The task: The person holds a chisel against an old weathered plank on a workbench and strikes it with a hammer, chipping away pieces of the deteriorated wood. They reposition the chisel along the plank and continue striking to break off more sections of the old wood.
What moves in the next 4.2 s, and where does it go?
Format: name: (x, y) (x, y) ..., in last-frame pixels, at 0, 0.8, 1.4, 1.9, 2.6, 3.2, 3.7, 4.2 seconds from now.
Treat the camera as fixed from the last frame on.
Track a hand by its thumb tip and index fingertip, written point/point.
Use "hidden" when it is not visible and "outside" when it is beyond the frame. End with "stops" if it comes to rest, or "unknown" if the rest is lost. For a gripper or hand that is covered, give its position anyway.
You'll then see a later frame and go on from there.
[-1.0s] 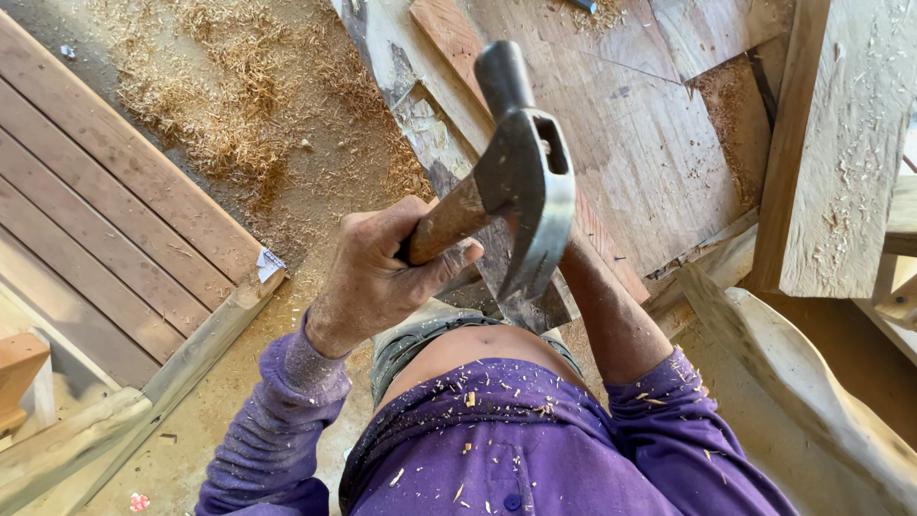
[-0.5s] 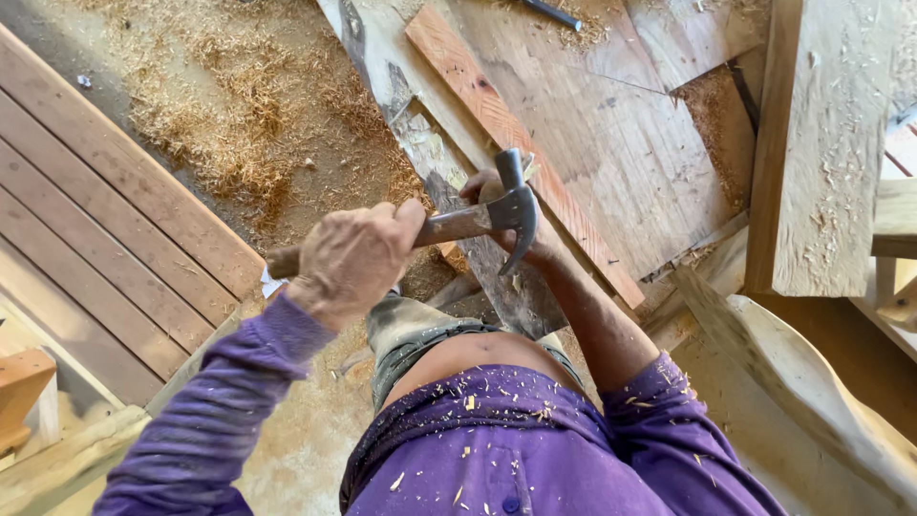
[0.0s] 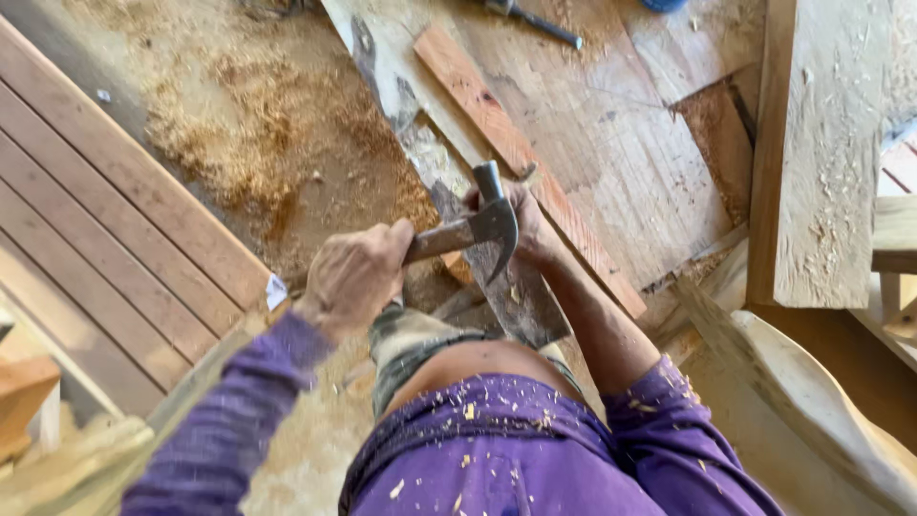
claw hammer with wooden handle: (450, 238) (374, 246) (148, 288) (256, 246) (183, 312) (380, 286) (372, 304) (336, 367)
wood-handled chisel: (484, 202) (475, 206) (453, 240) (464, 214) (466, 222) (595, 134) (490, 168) (423, 281)
left hand: (415, 245)/(402, 244) (396, 282)/(387, 284) (329, 259)/(309, 246) (373, 258)/(356, 245) (366, 242)/(349, 230) (389, 310)/(383, 302) (392, 336)/(385, 337) (365, 371)/(361, 376)
right hand: (469, 222)/(471, 207) (440, 230)/(449, 221) (435, 264)/(446, 248) (437, 233)/(449, 223) (442, 245)/(455, 233) (588, 100)/(593, 109) (461, 188)/(472, 175) (394, 320)/(390, 305)

